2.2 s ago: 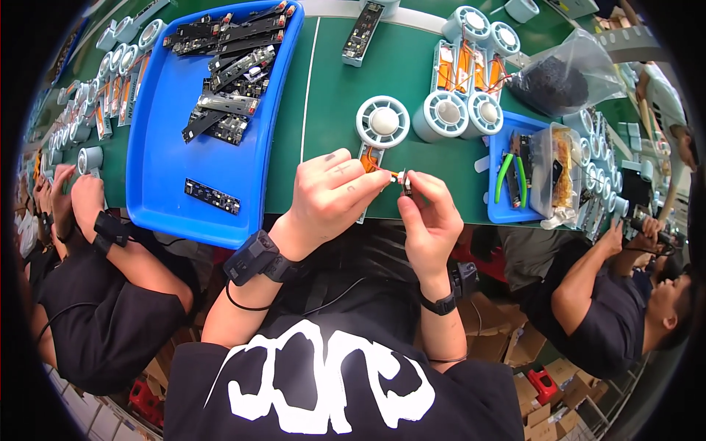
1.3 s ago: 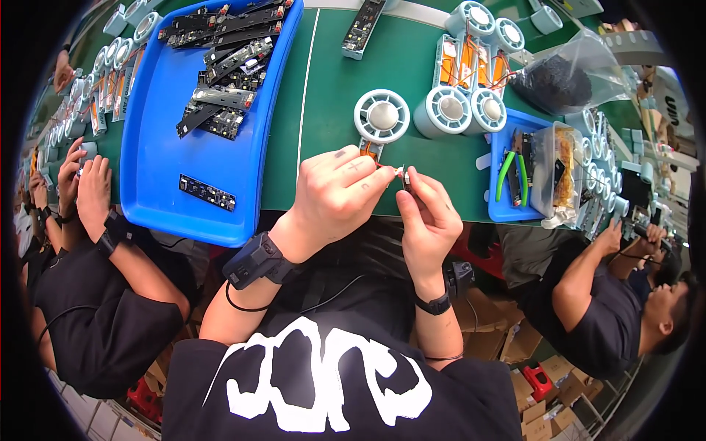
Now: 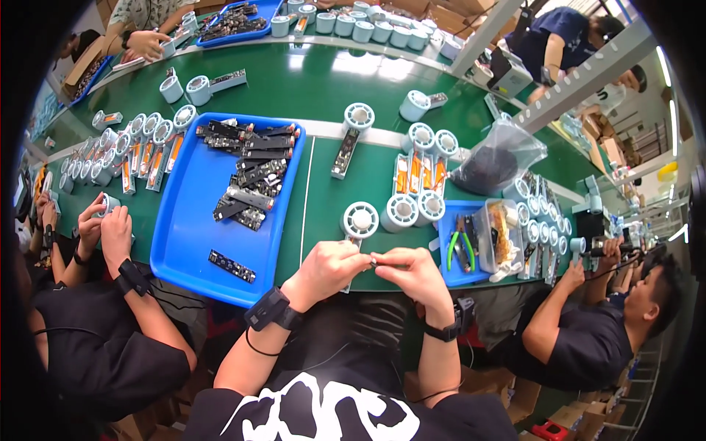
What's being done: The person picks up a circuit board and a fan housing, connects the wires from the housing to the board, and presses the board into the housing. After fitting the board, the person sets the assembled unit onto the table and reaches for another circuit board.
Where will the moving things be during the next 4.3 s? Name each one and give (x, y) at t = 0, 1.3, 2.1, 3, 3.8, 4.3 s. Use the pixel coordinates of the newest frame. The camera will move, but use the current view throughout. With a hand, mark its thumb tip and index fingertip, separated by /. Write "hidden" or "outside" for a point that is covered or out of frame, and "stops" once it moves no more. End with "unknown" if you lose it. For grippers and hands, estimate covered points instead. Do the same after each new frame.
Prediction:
light blue fan housing: (356, 236) (356, 236) (352, 237) (357, 242) (380, 134) (372, 133)
black circuit board: (374, 262) (374, 253) (363, 261) (358, 255) (361, 189) (362, 148)
left hand: (365, 266)/(366, 260) (350, 245)/(351, 239) (342, 259)/(346, 243) (340, 266)/(348, 243) (337, 258)/(343, 239) (327, 259)/(335, 250)
right hand: (378, 270)/(373, 255) (371, 259)/(372, 247) (354, 258)/(360, 242) (355, 248)/(365, 243) (371, 130)/(378, 144) (356, 188)/(380, 174)

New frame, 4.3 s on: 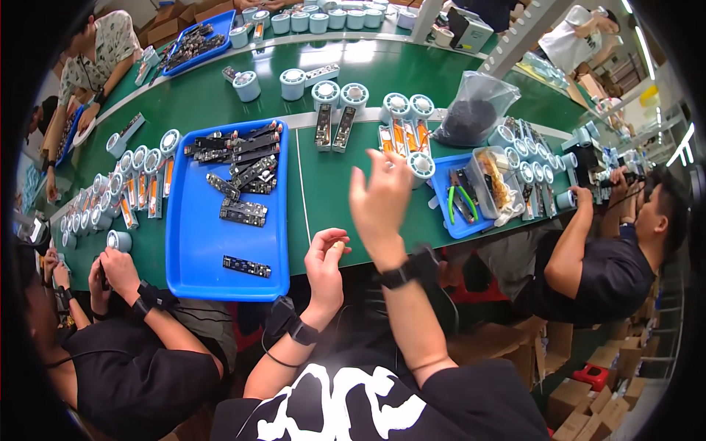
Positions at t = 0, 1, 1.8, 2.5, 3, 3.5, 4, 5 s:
light blue fan housing: (387, 146) (367, 212) (357, 206) stops
black circuit board: (247, 267) (247, 267) (247, 267) (251, 270) (336, 229) (336, 232) (336, 240) (320, 236)
left hand: (336, 240)/(341, 230) (335, 246)/(328, 218) (341, 229)/(335, 220) (252, 276)/(254, 257) (337, 239)/(327, 224) (345, 236)/(333, 214) (328, 231)/(332, 215) (327, 228)/(320, 214)
right hand: (348, 167)/(367, 148) (390, 209)/(364, 193) (365, 225)/(371, 209) (344, 230)/(340, 224) (354, 226)/(345, 215) (353, 224)/(348, 215) (350, 222)/(347, 215) (351, 216)/(352, 210)

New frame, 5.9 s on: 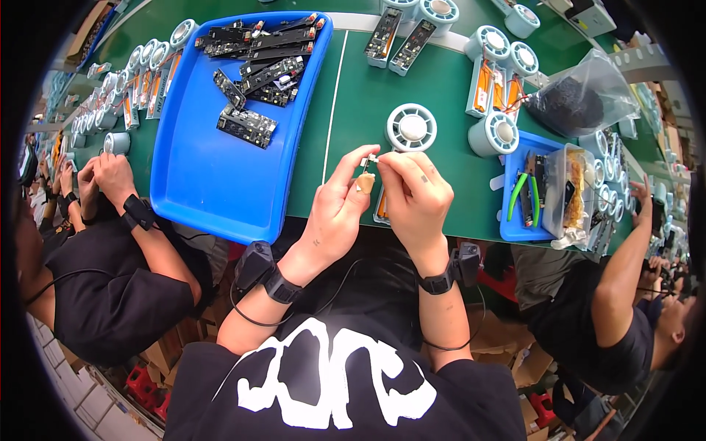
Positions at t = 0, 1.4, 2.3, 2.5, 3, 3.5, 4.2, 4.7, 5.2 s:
black circuit board: (365, 172) (376, 173) (413, 180) (449, 166) (447, 187) (439, 190) (439, 185) (440, 189) (444, 179)
left hand: (370, 178)/(375, 149) (374, 179)/(384, 160) (379, 176)/(385, 154) (403, 182)/(412, 167) (376, 163)/(385, 150) (374, 191)/(388, 180) (392, 188)/(406, 181) (397, 192)/(407, 179) (403, 185)/(411, 178)
right hand: (383, 162)/(387, 158) (384, 171)/(394, 167) (421, 179)/(427, 148) (459, 167)/(450, 138) (447, 197)/(446, 173) (439, 196)/(437, 173) (416, 183)/(425, 164) (416, 189)/(427, 167) (426, 187)/(431, 161)

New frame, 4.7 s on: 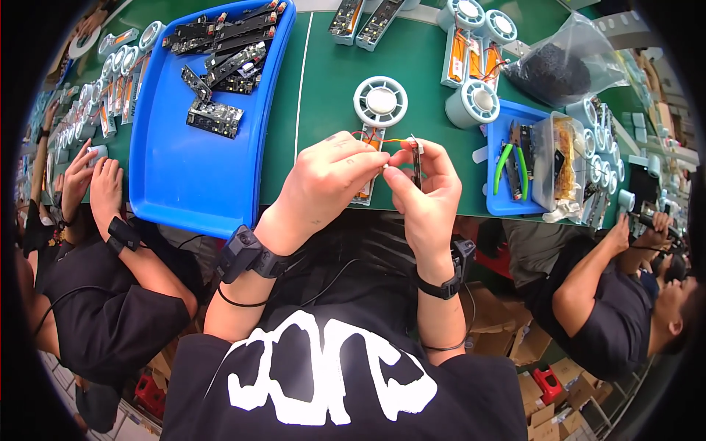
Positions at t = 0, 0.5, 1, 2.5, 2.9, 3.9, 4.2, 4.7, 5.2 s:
left hand: (373, 170)/(381, 156) (378, 162)/(385, 154) (387, 158)/(390, 150) (354, 153)/(350, 131) (366, 152)/(375, 137) (398, 158)/(398, 150) (397, 157)/(397, 150) (392, 165)/(403, 153) (389, 166)/(398, 151)
right hand: (392, 166)/(403, 142) (403, 163)/(407, 136) (407, 168)/(407, 139) (411, 162)/(407, 141) (432, 152)/(423, 134) (414, 167)/(421, 144) (413, 167)/(416, 144) (412, 167)/(408, 148) (408, 162)/(402, 147)

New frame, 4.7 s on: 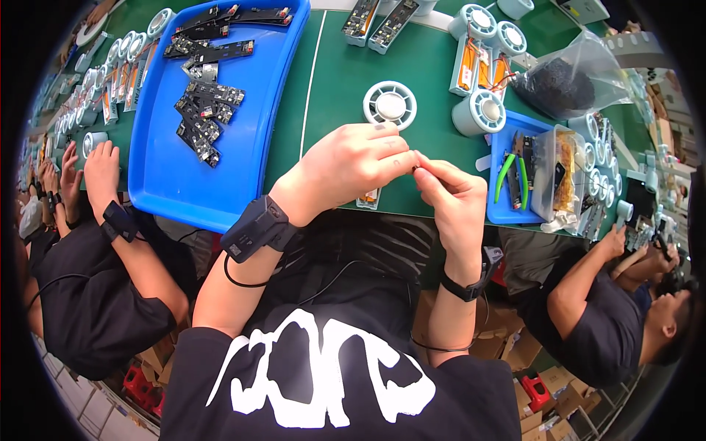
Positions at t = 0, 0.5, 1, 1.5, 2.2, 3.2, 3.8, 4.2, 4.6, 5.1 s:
light blue fan housing: (386, 123) (386, 123) (386, 123) (386, 123) (385, 135) (377, 138) (377, 136) (376, 135) (375, 133) (381, 131)
black circuit board: (417, 170) (411, 162) (400, 152) (400, 149) (399, 160) (392, 168) (388, 157) (390, 160) (391, 160) (397, 159)
left hand: (396, 169)/(408, 157) (393, 169)/(403, 155) (375, 153)/(382, 135) (372, 151)/(375, 133) (359, 164)/(385, 138) (350, 169)/(374, 138) (352, 173)/(377, 142) (351, 172)/(376, 140) (353, 174)/(378, 141) (363, 176)/(386, 144)
right hand: (416, 172)/(412, 153) (411, 166)/(406, 151) (405, 157)/(397, 143) (404, 153)/(397, 138) (395, 174)/(406, 149) (386, 161)/(400, 138) (389, 158)/(399, 133) (387, 155)/(400, 135) (388, 152)/(401, 130) (394, 184)/(403, 148)

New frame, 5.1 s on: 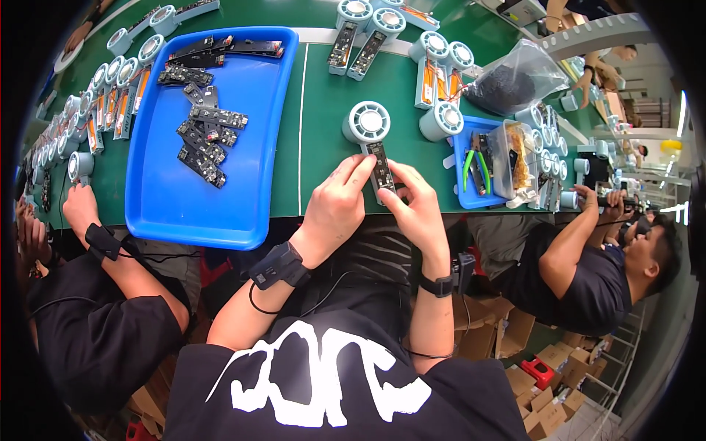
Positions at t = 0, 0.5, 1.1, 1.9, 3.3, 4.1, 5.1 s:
light blue fan housing: (378, 37) (378, 37) (378, 37) (378, 37) (417, 51) (471, 7) (482, 27)
light blue fan housing: (373, 143) (370, 147) (372, 148) (390, 86) (339, 27) outside outside
black circuit board: (381, 168) (376, 172) (375, 169) (383, 105) (335, 39) hidden outside
light blue fan with circuit board: (349, 29) (349, 29) (349, 29) (349, 29) (400, 31) (429, 11) (429, 11)
light blue fan housing: (408, 12) (408, 12) (408, 12) (528, 6) (385, 153) stops
left hand: (354, 186)/(372, 156) (357, 191)/(381, 163) (385, 207)/(394, 165) (376, 142)/(394, 108) (344, 77)/(340, 49) outside outside
right hand: (380, 190)/(384, 158) (377, 202)/(385, 162) (433, 2)/outside (512, 2)/outside (382, 70)/(396, 53) (448, 9)/(449, 9) (421, 185)/(429, 163)

